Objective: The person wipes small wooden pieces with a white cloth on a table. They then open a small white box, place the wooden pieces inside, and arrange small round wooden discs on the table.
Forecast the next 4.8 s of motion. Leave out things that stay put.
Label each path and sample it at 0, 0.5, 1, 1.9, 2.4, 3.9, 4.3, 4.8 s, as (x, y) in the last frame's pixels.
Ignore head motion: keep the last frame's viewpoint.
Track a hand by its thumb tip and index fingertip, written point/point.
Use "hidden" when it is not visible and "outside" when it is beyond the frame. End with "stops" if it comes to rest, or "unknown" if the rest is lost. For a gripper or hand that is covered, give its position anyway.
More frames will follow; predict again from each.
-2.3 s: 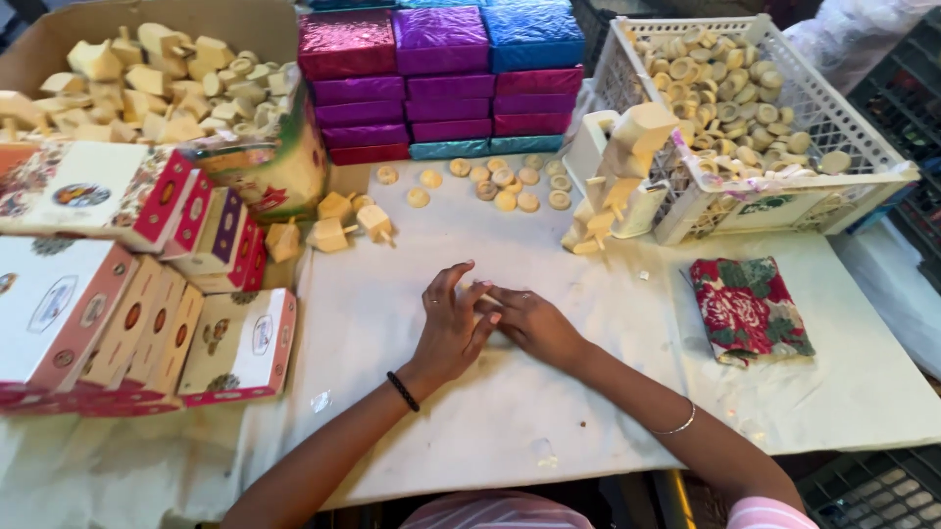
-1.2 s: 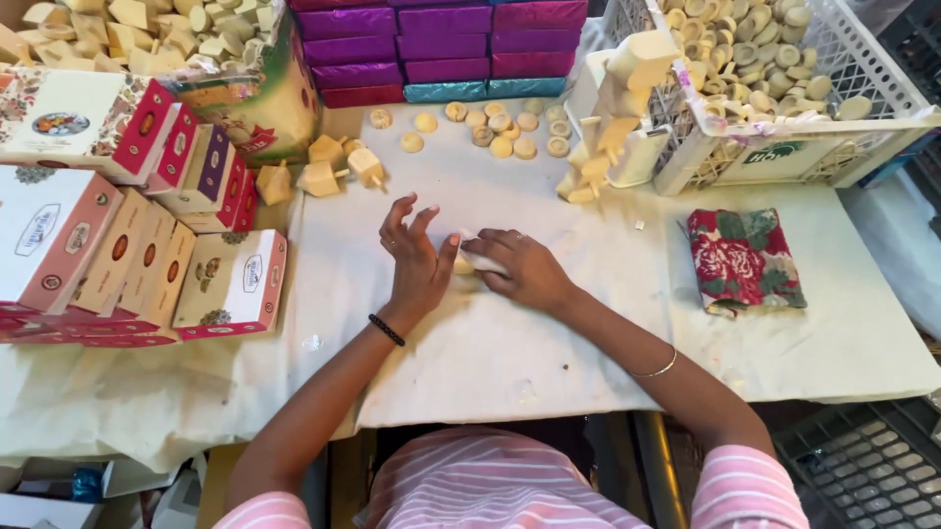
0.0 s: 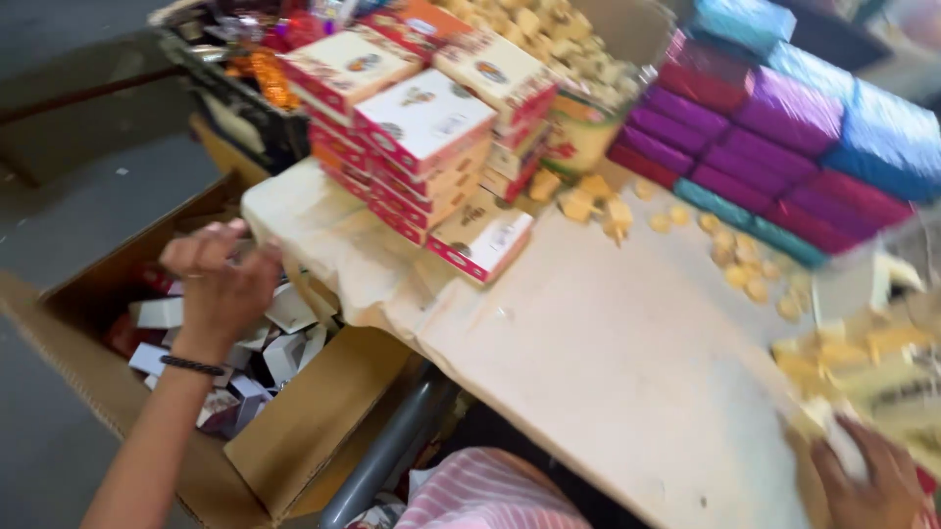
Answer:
white wiping cloth: (838, 438) hidden hidden (338, 424) (325, 423) hidden hidden hidden
large cardboard carton: (221, 360) (221, 360) (182, 374) (191, 351) (195, 357) (193, 346) (193, 331) (187, 318)
floral box lid: hidden hidden (171, 424) (171, 424) (171, 424) (171, 419) (170, 397) (158, 351)
left hand: (278, 256)/(262, 237) (182, 311)/(181, 303) (39, 379)/outside (67, 391)/outside (59, 398)/outside (180, 449)/(192, 411) (217, 387)/(191, 379) (108, 320)/(104, 331)

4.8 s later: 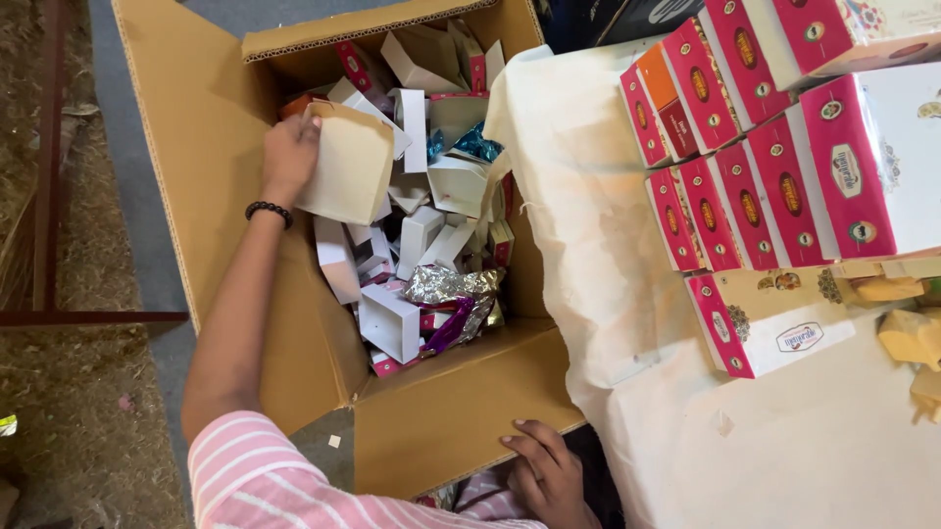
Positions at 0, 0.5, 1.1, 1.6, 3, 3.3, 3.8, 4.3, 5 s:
large cardboard carton: (390, 250) (398, 230) (427, 261) (523, 361) hidden hidden hidden hidden hidden
floral box lid: (347, 162) (379, 240) (293, 195) (672, 335) outside outside outside outside outside
small white box tray: hidden (419, 187) (381, 132) outside outside outside outside outside outside
left hand: (320, 120)/(313, 128) (396, 204)/(398, 196) (347, 199)/(349, 197) (728, 489)/(835, 514) outside outside outside outside outside
right hand: (523, 456)/(510, 440) (529, 450)/(515, 435) (537, 441)/(522, 421) outside/(624, 513) outside outside outside outside outside

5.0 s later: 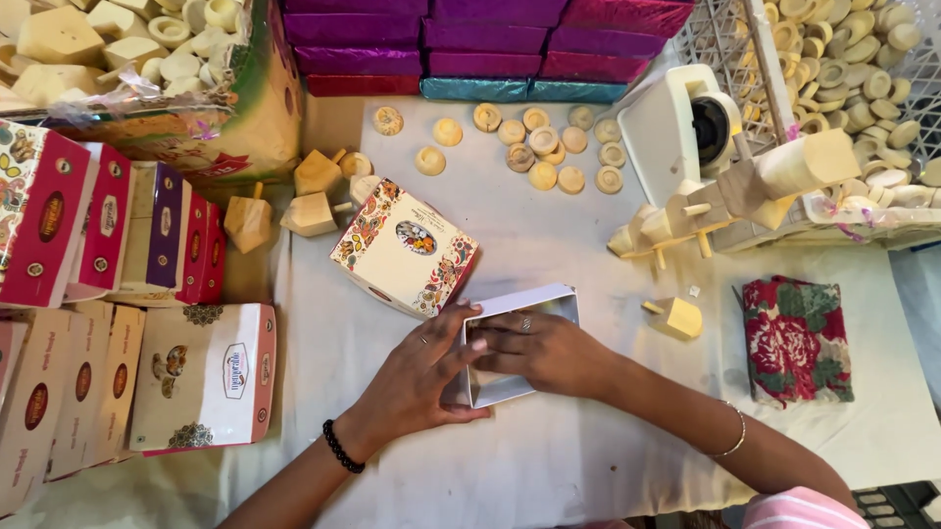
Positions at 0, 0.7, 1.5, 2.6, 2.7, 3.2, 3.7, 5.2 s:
white wiping cloth: hidden hidden (533, 347) (495, 368) (493, 367) (486, 354) (525, 328) hidden
small white box tray: (522, 345) (528, 347) (527, 350) (507, 342) (506, 341) (513, 332) (507, 337) (523, 326)
left hand: (490, 419)/(486, 343) (489, 413)/(498, 370) (488, 413)/(494, 375) (492, 408)/(471, 311) (491, 406)/(469, 310) (486, 406)/(461, 311) (484, 407)/(459, 341) (490, 399)/(451, 364)
right hand: (515, 367)/(479, 355) (527, 397)/(497, 379) (568, 406)/(540, 376) (489, 353)/(477, 309) (490, 352)/(474, 311) (488, 322)/(469, 297) (531, 337)/(547, 284) (497, 349)/(491, 328)

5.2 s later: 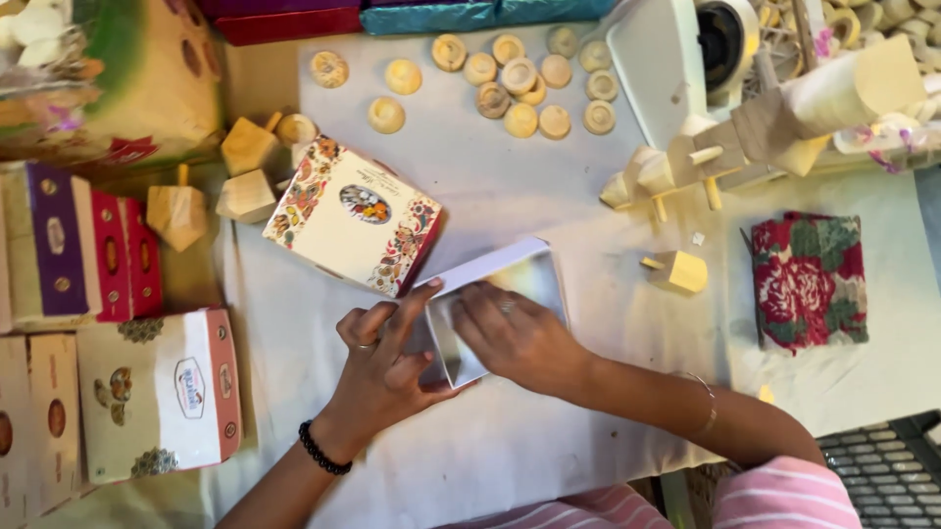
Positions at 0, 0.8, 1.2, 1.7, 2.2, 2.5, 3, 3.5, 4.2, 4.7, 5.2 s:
white wiping cloth: hidden (454, 373) (464, 393) (750, 214) (745, 198) (751, 212) stops
wooden spinning top: (860, 84) (860, 84) (860, 84) (860, 84) (860, 84) (875, 92) (594, 100) (706, 146) (526, 175) (389, 288) (382, 285)
wooden spinning top: (778, 128) (778, 128) (778, 128) (778, 128) (778, 128) (778, 128) (754, 96) (884, 59) (797, 282) (501, 332) (436, 306)
left hand: (472, 384)/(423, 357) (459, 383)/(418, 380) (461, 386)/(440, 348) (442, 338)/(431, 331) (802, 201)/(849, 141) (931, 178)/outside (659, 139)/outside (678, 226)/(886, 162) (588, 194)/(579, 76) (385, 296)/(378, 250) (382, 299)/(364, 255)
right hand: (475, 330)/(466, 308) (478, 369)/(458, 364) (501, 406)/(475, 403) (833, 262)/(860, 180) (871, 303)/(891, 227) (930, 326)/outside (819, 186)/(938, 17) (921, 132)/outside outside/(806, 233) (525, 337)/(492, 302) (474, 319)/(438, 319)

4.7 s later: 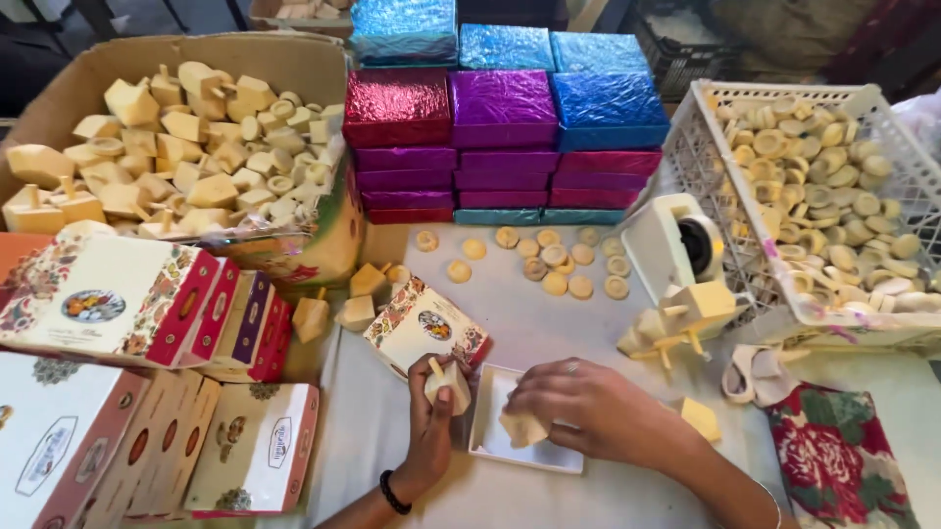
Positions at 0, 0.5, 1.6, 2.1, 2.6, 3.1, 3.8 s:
wooden spinning top: (447, 388) (442, 383) (456, 396) (457, 393) (519, 391) (565, 414) (554, 429)
wooden spinning top: (525, 423) (480, 404) (489, 380) (496, 378) (503, 389) (510, 402) (510, 402)
left hand: (445, 385)/(445, 355) (443, 389)/(435, 358) (461, 399)/(449, 373) (466, 398)/(451, 368) (532, 395)/(518, 362) (581, 415)/(553, 419) (557, 392)/(541, 399)
right hand: (541, 424)/(518, 389) (507, 416)/(480, 408) (505, 408)/(486, 395) (514, 412)/(495, 399) (593, 392)/(576, 374) (667, 426)/(652, 407) (720, 390)/(707, 368)

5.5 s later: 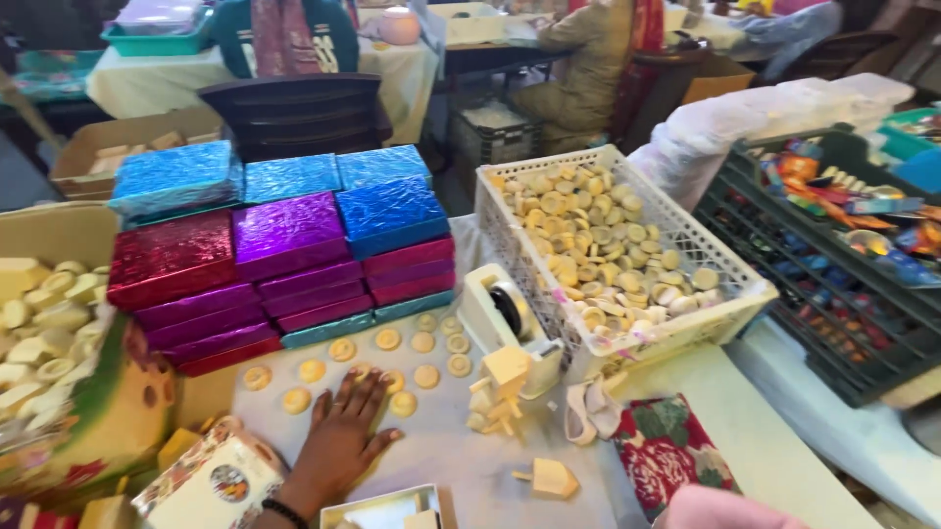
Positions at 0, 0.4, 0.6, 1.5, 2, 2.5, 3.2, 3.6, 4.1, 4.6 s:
floral box lid: (213, 485) (213, 485) (231, 498) (255, 446) stops
handful of round wooden discs: hidden hidden hidden hidden (580, 222) (508, 274) (344, 392) (333, 407) (330, 418) (333, 429)
left hand: (399, 433)/(386, 376) (396, 432)/(378, 380) (399, 430)/(384, 385) (382, 431)/(375, 394) (380, 431)/(373, 397) (329, 426)/(301, 395) (282, 402)/(325, 371) (288, 401)/(329, 372) stops

